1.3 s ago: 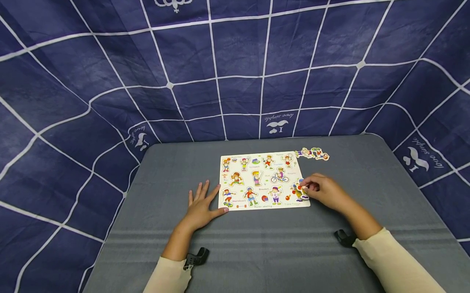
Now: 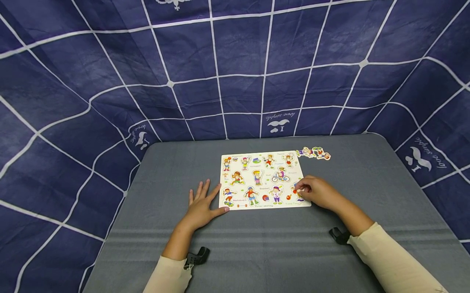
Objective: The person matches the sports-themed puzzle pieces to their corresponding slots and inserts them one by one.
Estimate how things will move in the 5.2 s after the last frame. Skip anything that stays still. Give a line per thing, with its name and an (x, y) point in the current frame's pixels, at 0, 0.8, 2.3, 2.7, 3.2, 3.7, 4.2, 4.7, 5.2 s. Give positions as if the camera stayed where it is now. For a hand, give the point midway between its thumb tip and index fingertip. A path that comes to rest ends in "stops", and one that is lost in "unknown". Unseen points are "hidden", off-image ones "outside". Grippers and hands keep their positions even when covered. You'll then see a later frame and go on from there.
right hand: (297, 193) (305, 176) (327, 152) (326, 153) (326, 155) (324, 155) (326, 154) stops

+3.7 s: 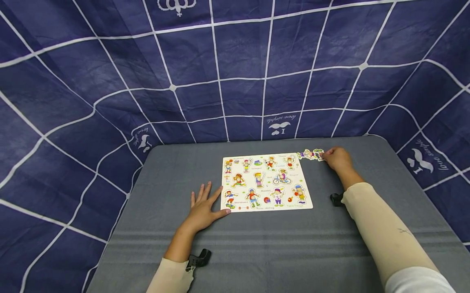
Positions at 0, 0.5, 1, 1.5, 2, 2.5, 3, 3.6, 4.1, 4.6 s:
skateboarder puzzle piece: (321, 155) (322, 154) (325, 153) (324, 154) (321, 155) (316, 155) (309, 157) (298, 165) (280, 176) (267, 183)
right hand: (325, 156) (327, 156) (331, 154) (329, 153) (325, 152) (319, 152) (312, 154) (299, 162) (279, 174) (265, 181)

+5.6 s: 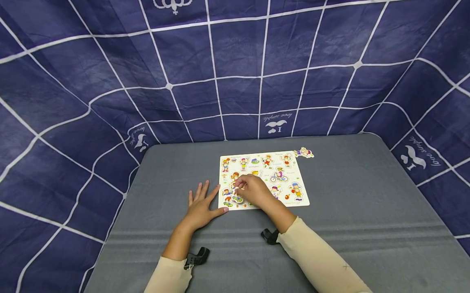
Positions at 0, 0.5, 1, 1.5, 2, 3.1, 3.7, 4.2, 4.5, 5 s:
skateboarder puzzle piece: (238, 193) (230, 197) stops
right hand: (233, 191) (226, 196) (224, 197) (224, 197) (226, 190) (251, 169) (270, 160) (282, 158) (288, 156) (298, 151)

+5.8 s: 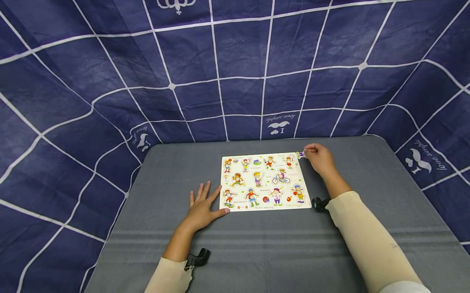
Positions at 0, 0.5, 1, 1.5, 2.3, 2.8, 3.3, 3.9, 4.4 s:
purple-clad child puzzle piece: (303, 154) (303, 154) (304, 154) (304, 153) (307, 150) (307, 149) (304, 153) (302, 161) (292, 174)
right hand: (306, 149) (306, 152) (306, 154) (306, 154) (308, 151) (309, 149) (304, 151) (299, 159) (290, 174)

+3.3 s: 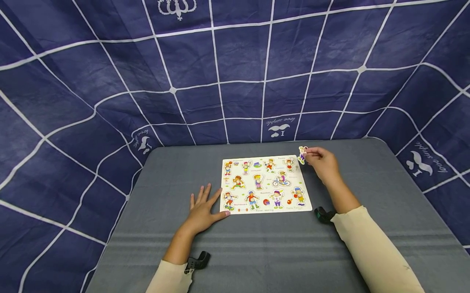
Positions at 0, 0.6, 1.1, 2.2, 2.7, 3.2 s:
purple-clad child puzzle piece: (303, 155) (300, 162) (290, 175) (277, 197) (277, 199) hidden
right hand: (304, 153) (299, 162) (290, 176) (277, 198) (277, 201) unknown

